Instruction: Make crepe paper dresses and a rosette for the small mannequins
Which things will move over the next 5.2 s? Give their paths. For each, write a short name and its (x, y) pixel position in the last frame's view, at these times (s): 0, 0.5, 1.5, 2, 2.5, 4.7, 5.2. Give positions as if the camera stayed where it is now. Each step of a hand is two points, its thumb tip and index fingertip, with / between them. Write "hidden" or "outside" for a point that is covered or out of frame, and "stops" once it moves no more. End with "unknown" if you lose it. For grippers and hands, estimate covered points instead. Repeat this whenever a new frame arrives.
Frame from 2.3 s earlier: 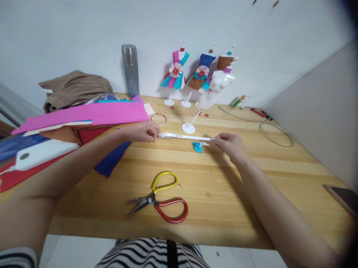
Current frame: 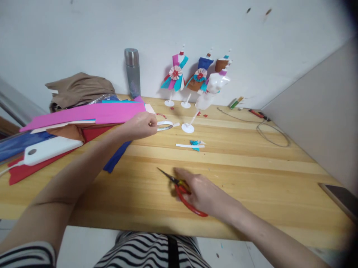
red and yellow handled scissors: (180, 188) (159, 190) stops
white tape roll: (164, 126) (166, 129) (170, 133) (170, 132) (176, 136) (170, 130) (171, 131)
teal paper scraps with white tape offcut: (195, 145) (192, 145) (266, 254) hidden hidden hidden hidden
left hand: (152, 130)/(151, 133) (155, 133)/(153, 136) (162, 136)/(157, 138) (159, 136)/(156, 138) (157, 138)/(158, 144) (158, 134)/(154, 138) (158, 136)/(155, 138)
right hand: (180, 191)/(175, 183) (193, 149)/(187, 145) (272, 258)/(275, 264) unknown

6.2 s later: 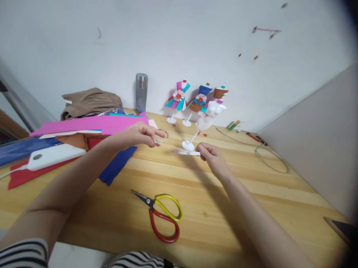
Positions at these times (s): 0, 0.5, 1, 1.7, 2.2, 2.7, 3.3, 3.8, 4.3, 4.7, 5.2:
white tape roll: (189, 153) (197, 146) (184, 152) (189, 162) (189, 168) (166, 153) (167, 159) (172, 166) stops
left hand: (157, 149)/(155, 149) (159, 150)/(158, 150) (166, 160)/(167, 160) (173, 173)/(166, 170) (176, 184)/(173, 177) (157, 163)/(157, 167) (162, 168)/(163, 171) (162, 171)/(166, 171) (147, 127)/(146, 135) (126, 126)/(125, 122) (125, 128)/(123, 123)
right hand: (196, 146)/(201, 158) (201, 135)/(208, 151) (189, 141)/(194, 155) (183, 150)/(190, 162) (178, 150)/(176, 163) (177, 154)/(172, 149) (168, 169)/(168, 172) (178, 174)/(176, 179) (162, 187)/(162, 195) (155, 211)/(154, 220) (155, 209)/(152, 219)

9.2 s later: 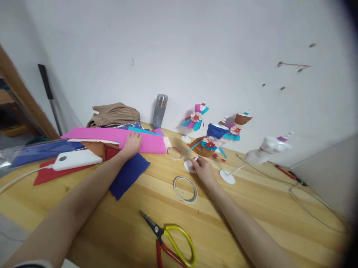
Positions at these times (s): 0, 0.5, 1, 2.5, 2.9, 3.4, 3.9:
long pink crepe paper strip: (115, 138) (115, 138) (115, 138) (121, 146) (122, 139) (119, 134) (142, 152)
left hand: (140, 140)/(140, 140) (141, 149)/(143, 143) (136, 144)/(137, 141) (117, 146)/(120, 141) (119, 133)/(121, 136) (123, 123)/(125, 123) (137, 147)/(141, 147)
right hand: (192, 159)/(193, 166) (192, 162)/(193, 168) (194, 164)/(195, 171) (164, 166)/(159, 162) (164, 156)/(160, 155) (167, 163)/(169, 163) (175, 222)/(170, 215)

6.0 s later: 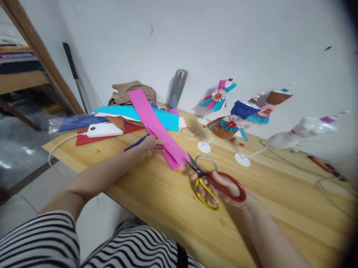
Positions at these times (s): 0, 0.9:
right hand: (211, 170)/(195, 182) (204, 162)/(196, 176)

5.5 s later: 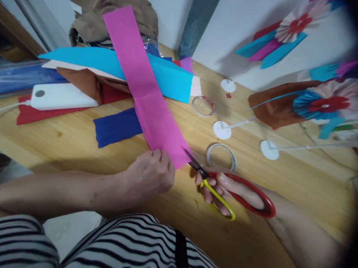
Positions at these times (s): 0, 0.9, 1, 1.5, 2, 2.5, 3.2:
red and yellow handled scissors: (215, 184) (214, 183) (213, 183) (212, 183) (211, 185) (210, 179) (204, 177)
left hand: (159, 166)/(162, 167) (168, 169)/(167, 179) (167, 169)/(167, 177) (168, 169)/(166, 180) (164, 168)/(164, 176) stops
right hand: (214, 174)/(197, 185) (214, 175)/(196, 185) (213, 174)/(195, 184) (213, 171)/(194, 183) (200, 179)/(194, 185) (208, 169)/(192, 182) (197, 164)/(190, 178)

